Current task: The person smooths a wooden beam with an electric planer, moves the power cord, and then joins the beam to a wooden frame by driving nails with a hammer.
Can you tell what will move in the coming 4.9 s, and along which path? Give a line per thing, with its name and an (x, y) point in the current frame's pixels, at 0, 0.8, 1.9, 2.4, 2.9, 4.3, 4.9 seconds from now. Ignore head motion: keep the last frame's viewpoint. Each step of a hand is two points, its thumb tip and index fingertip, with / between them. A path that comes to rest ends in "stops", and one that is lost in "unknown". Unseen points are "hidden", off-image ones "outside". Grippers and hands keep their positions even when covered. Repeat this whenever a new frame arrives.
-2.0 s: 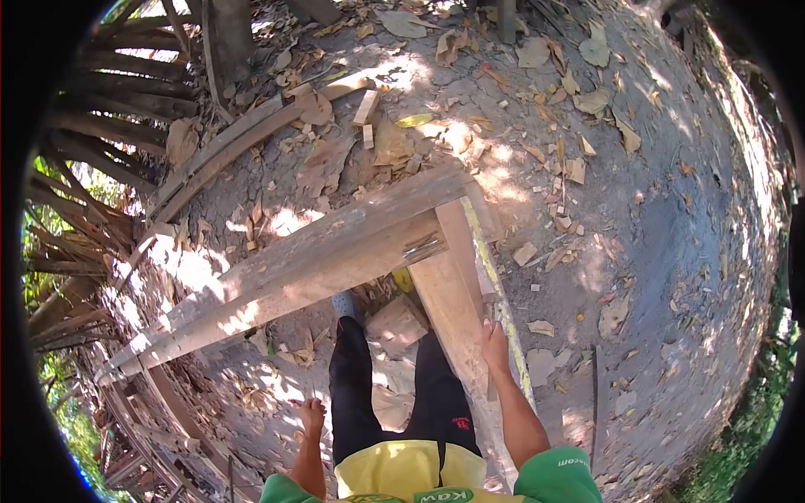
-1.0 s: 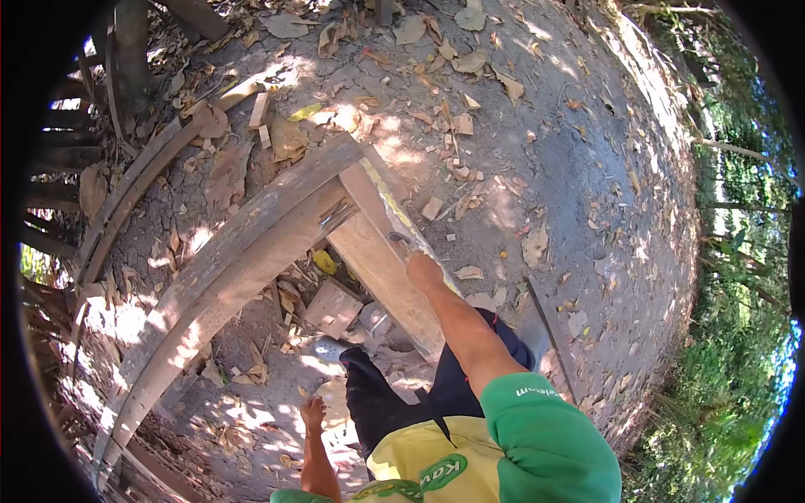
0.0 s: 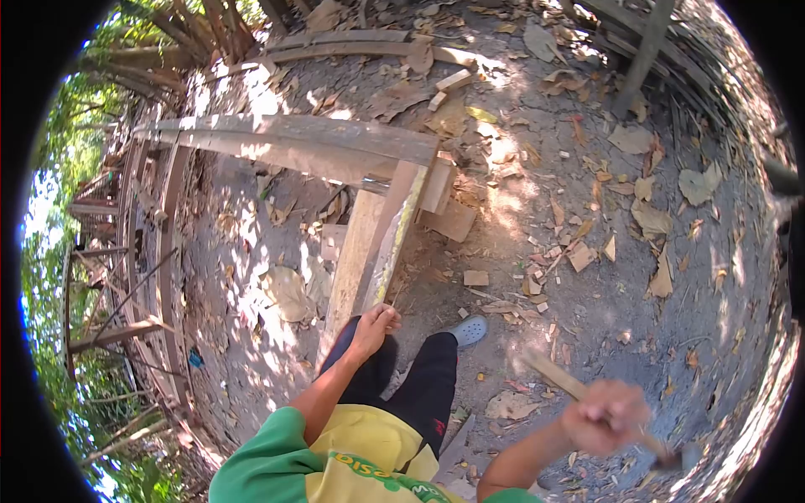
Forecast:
wooden-handled hammer: (604, 409) (221, 161) hidden hidden hidden (483, 112) (443, 117)
metal nail: (394, 311) (376, 307) hidden hidden hidden (356, 217) (362, 203)
left hand: (390, 309)/(396, 315) (373, 314)/(381, 319) unknown
right hand: (632, 423)/(609, 421) (107, 215)/(105, 205) unknown

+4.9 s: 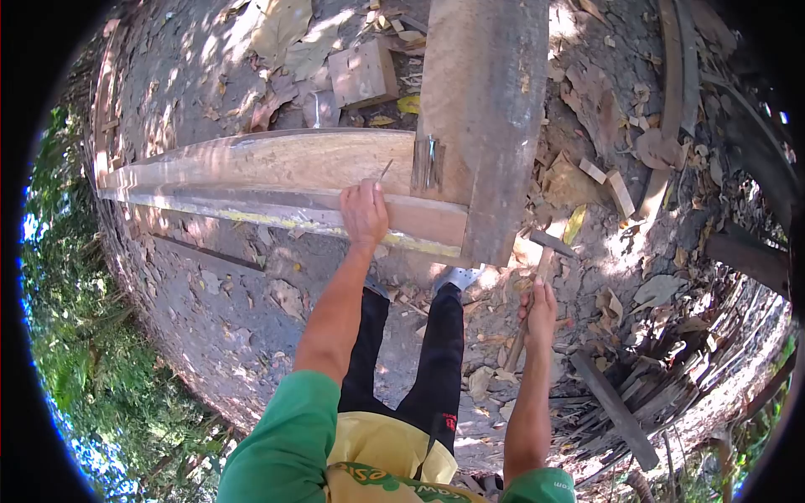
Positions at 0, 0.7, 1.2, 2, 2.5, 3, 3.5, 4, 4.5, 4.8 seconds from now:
wooden-handled hammer: (533, 292) (529, 293) (529, 294) (537, 295) (555, 306) (524, 326) (531, 326) (475, 340) (454, 349) (457, 340)
left hand: (378, 186)/(375, 186) (379, 186)/(378, 184) (378, 186)/(377, 185) (385, 186)/(383, 189) (387, 187)/(385, 190) (388, 192)/(384, 193) (385, 192)/(377, 188) (388, 195)/(380, 193) (505, 336)/(517, 323) (523, 500)/(516, 496)
right hand: (540, 280)/(531, 282) (537, 283)/(526, 285) (535, 280)/(525, 288) (543, 289)/(534, 281) (563, 300)/(559, 289) (533, 319)/(534, 306) (540, 324)/(549, 308) (471, 345)/(464, 351) (446, 341)/(445, 340) (442, 334)/(444, 329)

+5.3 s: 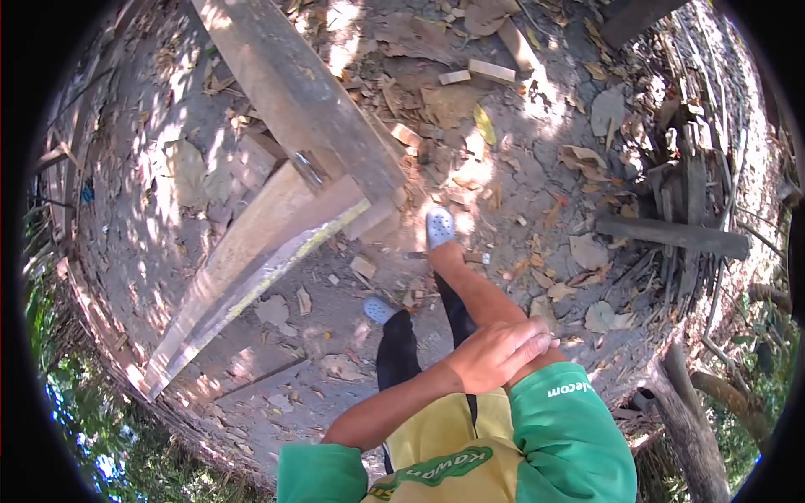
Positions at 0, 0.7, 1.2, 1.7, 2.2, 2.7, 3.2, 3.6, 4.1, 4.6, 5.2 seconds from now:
wooden-handled hammer: (449, 257) (475, 288) (416, 309) (385, 294) (362, 285) (333, 262) (344, 267) (345, 268) (366, 284) (339, 259) (412, 341)
metal nail: hidden (347, 336) (313, 276) (280, 204) (283, 204) (283, 205) (282, 204) (283, 204) (283, 202) (282, 202) hidden
left hand: (541, 339)/(542, 338) (346, 342)/(353, 346) (266, 305)/(271, 306) (281, 214)/(282, 220) (283, 214)/(283, 219) (283, 215)/(284, 219) (282, 214)/(282, 218) (283, 214)/(283, 220) (282, 212)/(283, 218) (282, 213)/(283, 219) (288, 270)/(287, 270)
right hand: (437, 260)/(439, 259) (464, 270)/(467, 270) (411, 305)/(406, 305) (394, 291)/(377, 291) (372, 273)/(353, 277) (355, 266)/(338, 273) (358, 264)/(343, 274) (351, 258)/(336, 272) (368, 271)/(349, 278) (352, 257)/(335, 270) (406, 324)/(407, 336)

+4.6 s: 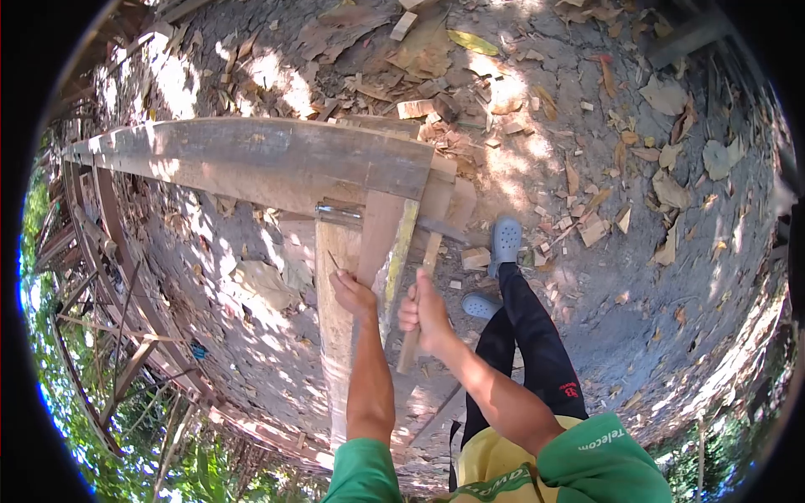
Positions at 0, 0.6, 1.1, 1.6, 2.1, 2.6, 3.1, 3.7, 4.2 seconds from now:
wooden-handled hammer: (423, 284) (561, 311) (588, 336) (449, 424) (381, 435) (357, 502) (354, 474) (341, 489) (345, 485)
left hand: (340, 273)/(348, 276) (380, 327)/(381, 325) (476, 448)/(477, 447) (511, 451)/(514, 449) (470, 468)/(472, 466) (427, 473)/(429, 472) (400, 500)/(400, 500) (391, 490)/(390, 489) (382, 501)/(382, 501)
right hand: (435, 272)/(426, 297) (545, 297)/(553, 308) (578, 345)/(586, 339) (457, 425)/(464, 422) (387, 437)/(385, 434) outside/(361, 501) (357, 475)/(358, 475) (345, 489)/(344, 488) (348, 485)/(346, 486)

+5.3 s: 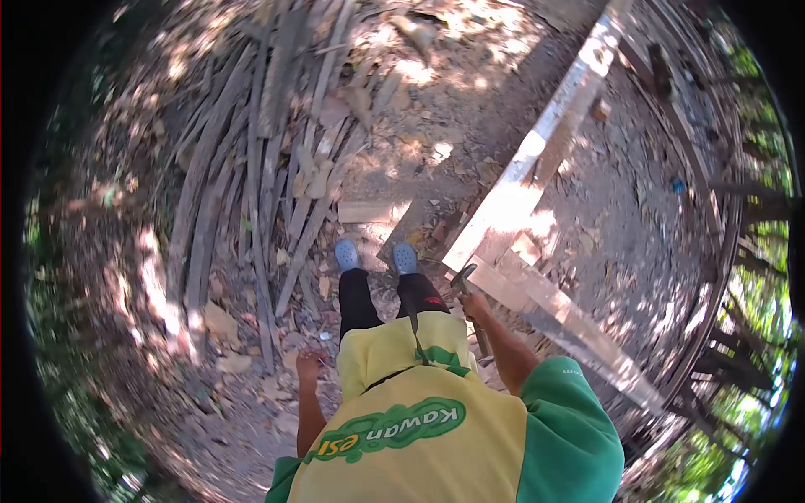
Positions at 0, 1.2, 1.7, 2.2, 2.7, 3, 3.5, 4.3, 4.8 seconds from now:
wooden-handled hammer: (473, 308) (390, 363) (409, 377) (381, 353) (368, 310) (330, 289) (465, 336) (319, 341) (331, 327)
left hand: (318, 352)/(316, 350) (375, 230)/(376, 228) (444, 236)/(439, 238) (443, 204)/(439, 206) (499, 148)/(493, 147) (495, 168)/(496, 164) (431, 284)/(429, 281) (431, 216)/(426, 202) (439, 249)/(434, 235)
right hand: (458, 295)/(463, 306) (398, 352)/(390, 354) (421, 368)/(415, 367) (394, 346)/(388, 345) (385, 309)/(381, 305) (354, 289)/(348, 284) (458, 331)/(446, 328) (336, 340)/(328, 337) (350, 326)/(345, 323)

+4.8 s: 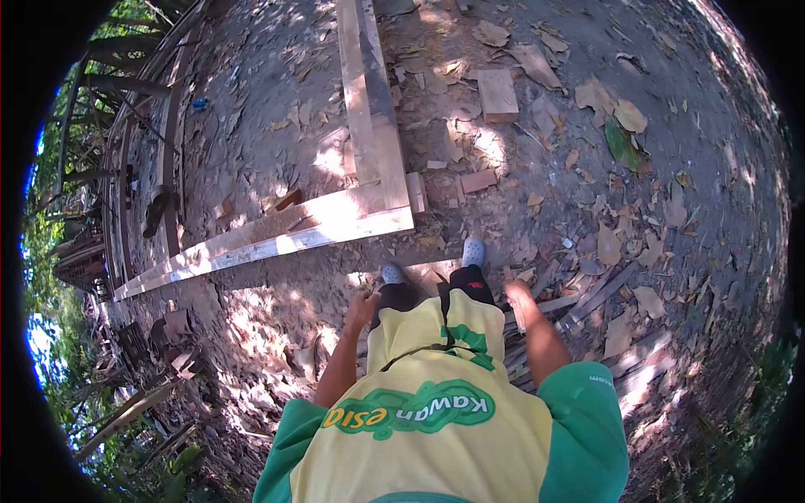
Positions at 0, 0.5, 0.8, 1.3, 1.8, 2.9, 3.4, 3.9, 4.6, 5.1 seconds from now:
wooden-handled hammer: (516, 299) (450, 281) (402, 288) (364, 282) (366, 258) (367, 253) (366, 253) (351, 265) (350, 288) (368, 283)
metal nail: hidden hidden (291, 225) (353, 212) (409, 203) (410, 201) (410, 202) (410, 201) hidden hidden
left hand: (376, 294)/(374, 299) (305, 258)/(306, 272) (290, 229)/(282, 227) (384, 197)/(376, 193) (418, 200)/(414, 197) (419, 199)/(416, 196) (419, 200)/(415, 197) (417, 199)/(415, 195) (398, 201)/(399, 199) (326, 204)/(318, 211)
right hand: (505, 284)/(505, 290) (442, 270)/(441, 276) (403, 279)/(399, 282) (376, 278)/(370, 274) (375, 256)/(366, 252) (373, 246)/(365, 246) (373, 248)/(364, 249) (359, 260)/(350, 261) (360, 280)/(353, 282) (378, 276)/(374, 275)

